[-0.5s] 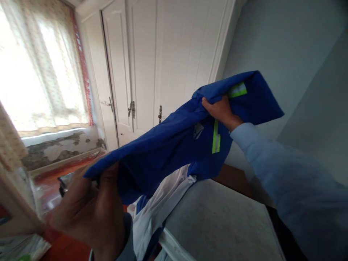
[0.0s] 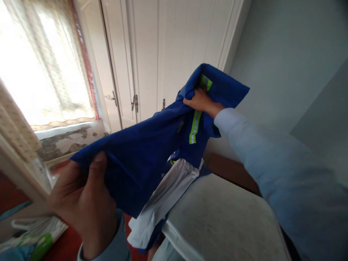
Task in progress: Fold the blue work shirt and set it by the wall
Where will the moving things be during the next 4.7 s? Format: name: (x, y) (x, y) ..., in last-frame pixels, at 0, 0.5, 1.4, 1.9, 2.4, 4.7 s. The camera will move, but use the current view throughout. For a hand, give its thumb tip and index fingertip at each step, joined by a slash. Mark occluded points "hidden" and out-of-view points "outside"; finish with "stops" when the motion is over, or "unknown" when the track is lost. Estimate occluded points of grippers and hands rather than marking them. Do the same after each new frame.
blue work shirt: (160, 141) (155, 193) (158, 183) (157, 190) (159, 186) (159, 190)
left hand: (109, 154)/(104, 171) (127, 224)/(124, 221) (160, 205)/(158, 194) (162, 213)/(158, 198) (163, 213)/(157, 198) (229, 246)/(215, 226)

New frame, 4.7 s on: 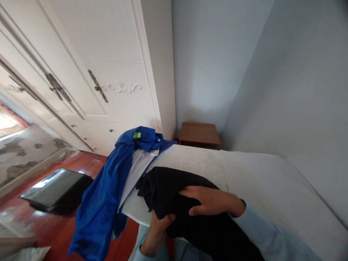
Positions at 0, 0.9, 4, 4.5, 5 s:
black garment: (196, 214) (185, 204) (112, 181) stops
thin white cloth: (272, 194) (272, 194) (267, 219) (271, 218) (204, 232)
left hand: (174, 213)/(170, 197) (152, 228)/(152, 220) (174, 234)/(176, 223) (171, 230)/(173, 222) (181, 226)/(182, 214)
right hand: (188, 209)/(177, 189) (201, 225)/(191, 213) (297, 212)/(293, 216) (298, 194)/(303, 200) outside

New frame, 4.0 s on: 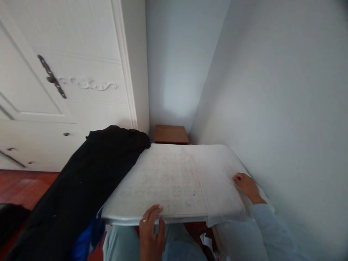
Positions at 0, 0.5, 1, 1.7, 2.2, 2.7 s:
thin white cloth: (220, 183) (222, 181) (188, 184) (158, 211) (116, 234) outside
left hand: (160, 217)/(161, 209) (156, 216)/(157, 210) (167, 204)/(165, 200) (142, 213)/(149, 207) (150, 241)/(144, 220) outside/(117, 237)
right hand: (234, 177)/(233, 180) (234, 166)/(236, 168) (196, 225)/(182, 220) (171, 216)/(167, 193) (138, 244)/(138, 233) outside

